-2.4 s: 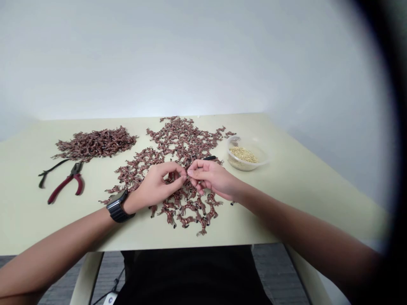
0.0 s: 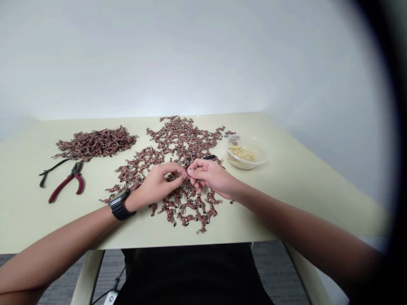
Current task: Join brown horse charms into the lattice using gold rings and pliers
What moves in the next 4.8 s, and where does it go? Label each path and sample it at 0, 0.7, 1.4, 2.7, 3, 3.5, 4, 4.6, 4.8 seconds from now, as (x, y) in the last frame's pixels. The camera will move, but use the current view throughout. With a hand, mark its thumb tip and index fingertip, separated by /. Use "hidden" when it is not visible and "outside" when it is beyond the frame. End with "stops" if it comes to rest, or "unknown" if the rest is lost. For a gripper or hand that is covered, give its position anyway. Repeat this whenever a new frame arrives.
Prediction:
left hand: (186, 178)/(189, 178) (181, 173)/(184, 166) (182, 175)/(186, 168) (190, 174)/(190, 171) (191, 175)/(190, 173) (190, 178)/(190, 173) (187, 181)/(185, 172) (190, 178)/(187, 175) (190, 178)/(188, 178)
right hand: (187, 173)/(191, 173) (222, 137)/(219, 144) (240, 150)/(237, 151) (195, 171)/(193, 171) (195, 174)/(192, 173) (195, 175)/(192, 176) (190, 170)/(192, 174) (190, 171)/(193, 173) (192, 172)/(192, 174)

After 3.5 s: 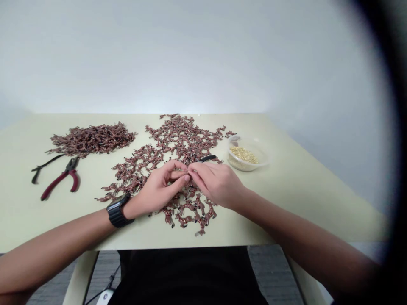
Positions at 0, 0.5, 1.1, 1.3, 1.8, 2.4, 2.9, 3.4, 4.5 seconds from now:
brown horse charm: (186, 174) (185, 174) (187, 176) (187, 176) (186, 174) (186, 174) (185, 174) (185, 173) (177, 161)
left hand: (190, 178)/(190, 174) (186, 181)/(184, 172) (190, 179)/(186, 175) (189, 179)/(187, 178) (187, 182)/(185, 173) (189, 181)/(185, 175) (184, 182)/(185, 173) (187, 180)/(184, 172) (179, 163)/(177, 161)
right hand: (195, 176)/(192, 176) (190, 170)/(191, 175) (190, 172)/(193, 174) (192, 173)/(192, 174) (189, 170)/(190, 175) (191, 172)/(192, 174) (188, 171)/(189, 176) (192, 171)/(191, 172) (201, 173)/(213, 178)

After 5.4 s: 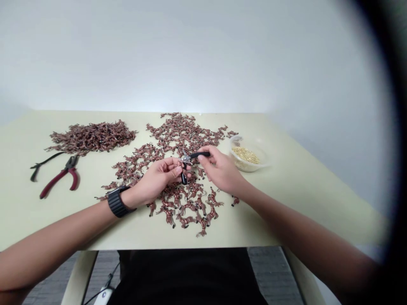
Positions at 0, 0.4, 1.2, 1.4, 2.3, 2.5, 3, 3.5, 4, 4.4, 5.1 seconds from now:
black-handled pliers: (189, 162) (189, 165) (195, 159) (198, 157) (195, 167) (195, 167) (195, 167) (195, 167) (197, 164) (198, 162) (201, 160)
brown horse charm: (180, 166) (182, 169) (180, 162) (179, 163) (174, 163) (174, 164) (174, 164) (174, 164) (177, 162) (175, 160) (176, 158)
left hand: (185, 168)/(186, 169) (186, 170)/(187, 170) (185, 164)/(184, 163) (185, 167)/(183, 161) (177, 165)/(178, 160) (177, 165)/(178, 160) (178, 166)/(178, 161) (179, 165)/(179, 161) (178, 161)/(180, 155) (179, 164)/(177, 154) (178, 162)/(177, 150)
right hand: (200, 157)/(199, 157) (186, 184)/(191, 154) (195, 165)/(195, 158) (197, 162)/(198, 156) (197, 175)/(192, 160) (197, 175)/(192, 161) (197, 174)/(192, 161) (197, 174)/(193, 161) (198, 171)/(195, 158) (194, 169)/(193, 165) (198, 170)/(198, 156)

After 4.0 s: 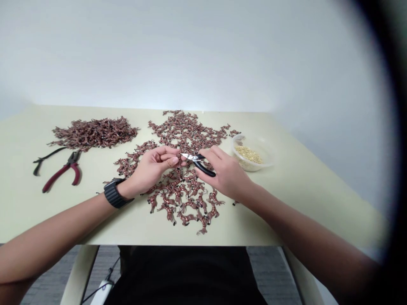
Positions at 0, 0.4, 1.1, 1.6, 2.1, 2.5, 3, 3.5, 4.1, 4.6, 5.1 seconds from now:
left hand: (179, 159)/(181, 152) (181, 162)/(178, 151) (180, 160)/(179, 148) (182, 161)/(180, 152) (182, 163)/(180, 153) (180, 156)/(185, 158) (178, 162)/(179, 155) (178, 159)/(179, 152) (181, 162)/(182, 158) (182, 163)/(182, 158) (173, 167)/(183, 162)
right hand: (200, 169)/(196, 156) (195, 166)/(194, 163) (199, 168)/(199, 154) (200, 168)/(198, 154) (201, 168)/(198, 156) (202, 168)/(199, 155) (198, 167)/(196, 167) (199, 165)/(200, 166) (201, 167)/(199, 155) (200, 169)/(199, 157) (200, 172)/(201, 171)

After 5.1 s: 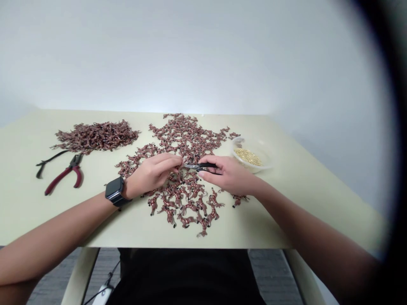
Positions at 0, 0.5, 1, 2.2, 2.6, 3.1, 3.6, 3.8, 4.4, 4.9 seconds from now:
black-handled pliers: (201, 167) (202, 162) (201, 163) (199, 164) (193, 163) (194, 159) (197, 163) (197, 163) (193, 169) (199, 161)
brown horse charm: (179, 168) (180, 163) (180, 164) (180, 165) (178, 160) (178, 157) (179, 162) (179, 162) (177, 158) (180, 161)
left hand: (173, 169)/(184, 165) (182, 164)/(181, 161) (182, 167)/(182, 162) (181, 163)/(183, 167) (182, 167)/(180, 157) (177, 161)/(177, 153) (180, 161)/(182, 161) (179, 161)/(182, 151) (171, 166)/(182, 152) (179, 162)/(183, 151)
right hand: (200, 175)/(201, 173) (200, 170)/(201, 162) (199, 171)/(199, 166) (199, 172)/(198, 164) (192, 168)/(191, 173) (198, 160)/(195, 170) (195, 170)/(196, 166) (195, 170)/(196, 166) (193, 163)/(190, 177) (196, 169)/(197, 164)

